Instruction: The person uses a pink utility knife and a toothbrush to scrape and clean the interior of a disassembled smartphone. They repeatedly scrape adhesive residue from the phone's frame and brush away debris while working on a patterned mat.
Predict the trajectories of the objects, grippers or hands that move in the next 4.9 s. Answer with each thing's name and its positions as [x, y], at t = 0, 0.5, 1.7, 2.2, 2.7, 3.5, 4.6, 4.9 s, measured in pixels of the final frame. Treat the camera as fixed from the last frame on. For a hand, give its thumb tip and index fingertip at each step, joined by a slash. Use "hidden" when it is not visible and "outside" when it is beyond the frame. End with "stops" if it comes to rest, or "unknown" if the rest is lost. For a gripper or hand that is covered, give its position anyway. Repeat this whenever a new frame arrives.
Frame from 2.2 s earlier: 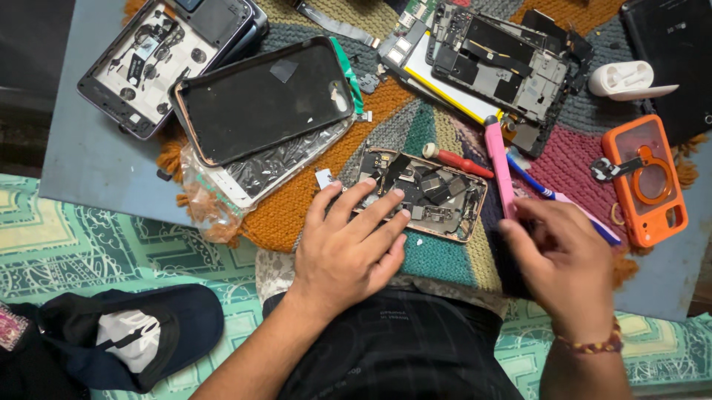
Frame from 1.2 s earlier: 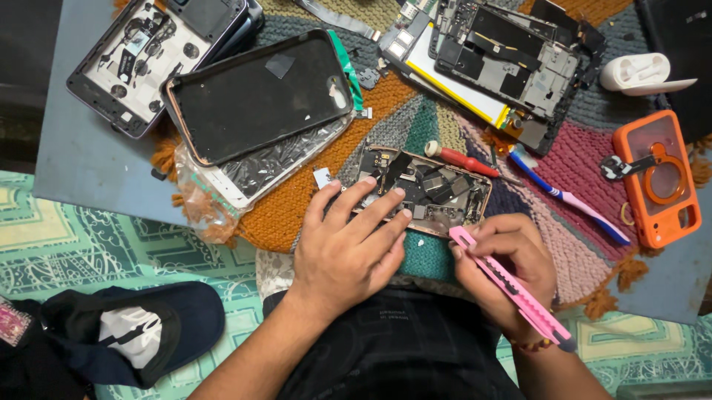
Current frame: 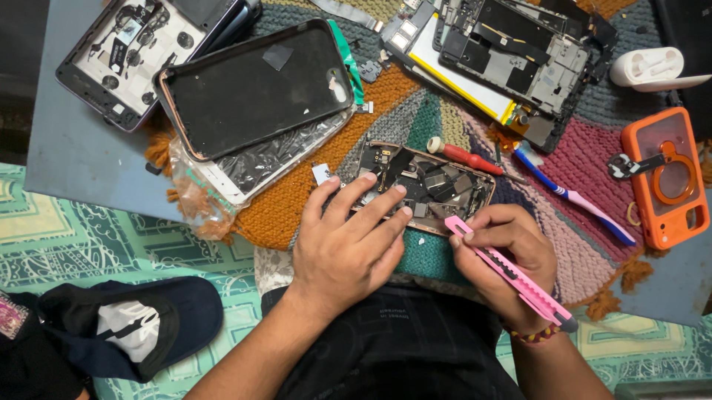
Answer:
pink utility knife: [511, 273] [513, 271] [508, 273] [508, 273] [508, 275] [511, 276] [504, 280] [487, 292]

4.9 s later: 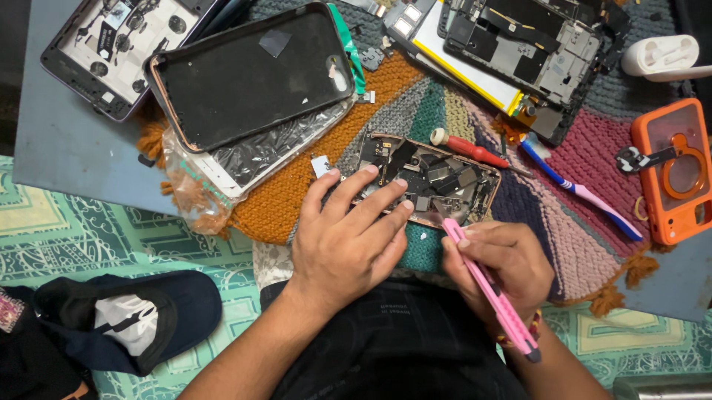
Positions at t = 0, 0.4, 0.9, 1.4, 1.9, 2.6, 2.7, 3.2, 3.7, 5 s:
pink utility knife: [492, 289] [471, 287] [469, 288] [469, 289] [468, 288] [478, 292] [478, 292] [475, 292] [476, 292] [488, 301]
right hand: [445, 241]/[466, 245] [434, 243]/[453, 243] [430, 241]/[451, 243] [431, 241]/[451, 244] [430, 242]/[450, 245] [443, 240]/[458, 245] [443, 240]/[458, 245] [439, 241]/[455, 245] [439, 242]/[457, 246] [440, 255]/[459, 258]

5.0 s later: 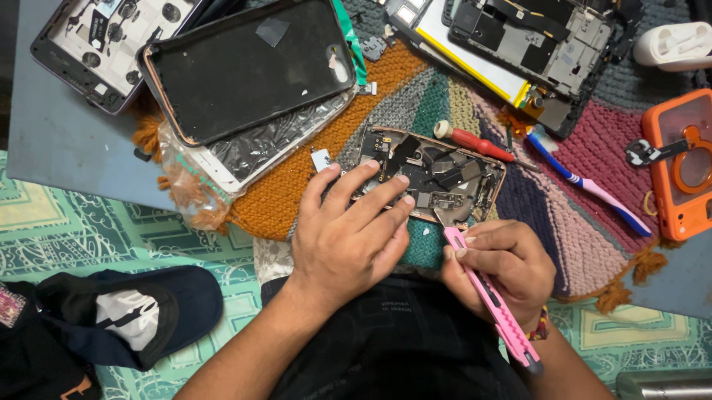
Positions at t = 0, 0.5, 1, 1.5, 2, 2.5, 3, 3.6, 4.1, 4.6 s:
pink utility knife: [493, 300] [488, 297] [484, 296] [484, 298] [485, 296] [486, 294] [486, 293] [486, 290] [485, 286] [487, 284]
right hand: [444, 252]/[464, 255] [443, 248]/[462, 253] [439, 248]/[458, 253] [439, 249]/[458, 254] [439, 248]/[458, 252] [438, 248]/[459, 252] [438, 248]/[458, 252] [439, 245]/[457, 246] stops

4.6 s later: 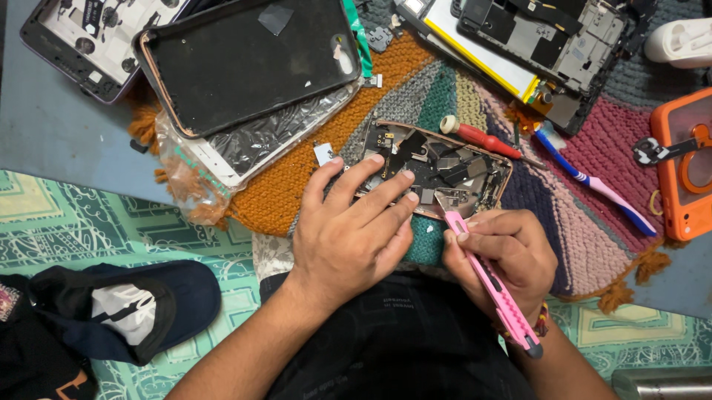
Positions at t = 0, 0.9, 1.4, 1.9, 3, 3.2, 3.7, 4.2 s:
pink utility knife: [493, 283] [516, 304] [514, 303] stops
right hand: [444, 238]/[465, 239] [471, 247]/[495, 255] [469, 246]/[495, 255] [468, 241]/[495, 254] [468, 242]/[493, 250] stops

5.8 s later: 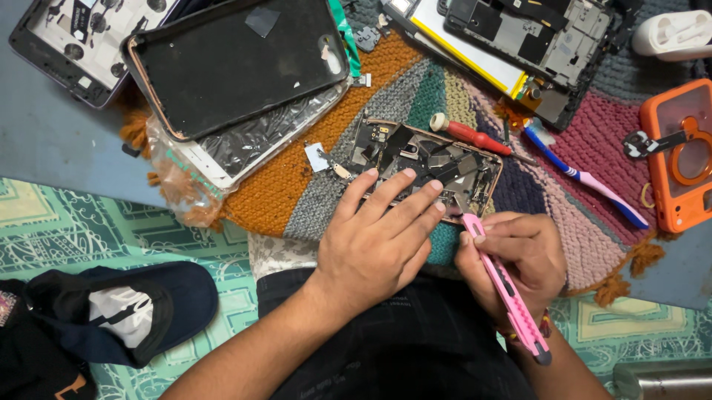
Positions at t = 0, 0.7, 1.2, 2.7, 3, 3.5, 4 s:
pink utility knife: [506, 289] [547, 269] [553, 253] [496, 284] stops
right hand: [460, 237]/[483, 241] [486, 241]/[501, 237] [490, 235]/[502, 225] [457, 249]/[469, 243] [452, 250]/[464, 242] [452, 245]/[466, 241] [453, 243]/[468, 240]

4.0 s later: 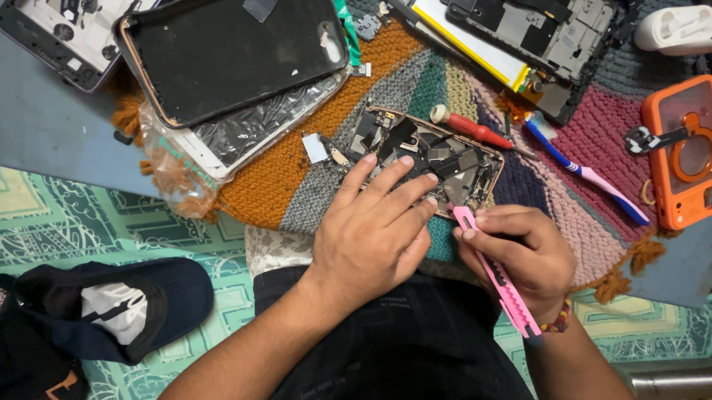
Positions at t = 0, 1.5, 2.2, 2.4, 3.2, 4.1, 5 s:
pink utility knife: [496, 274] [490, 271] [495, 269] [505, 269] [571, 200] [546, 195] [546, 195]
blue and pink toothbrush: [587, 173] [587, 173] [587, 173] [587, 173] [587, 173] [523, 226] [515, 216]
left hand: [424, 228]/[431, 206] [422, 230]/[427, 203] [422, 229]/[427, 202] [423, 228]/[429, 202] [422, 226]/[434, 199] [413, 220]/[419, 199] [412, 219]/[419, 201]
right hand: [453, 237]/[470, 233] [447, 236]/[458, 229] [451, 233]/[463, 225] [458, 232]/[474, 225] [568, 219]/[586, 213] [550, 260]/[535, 227] [547, 253]/[513, 216]

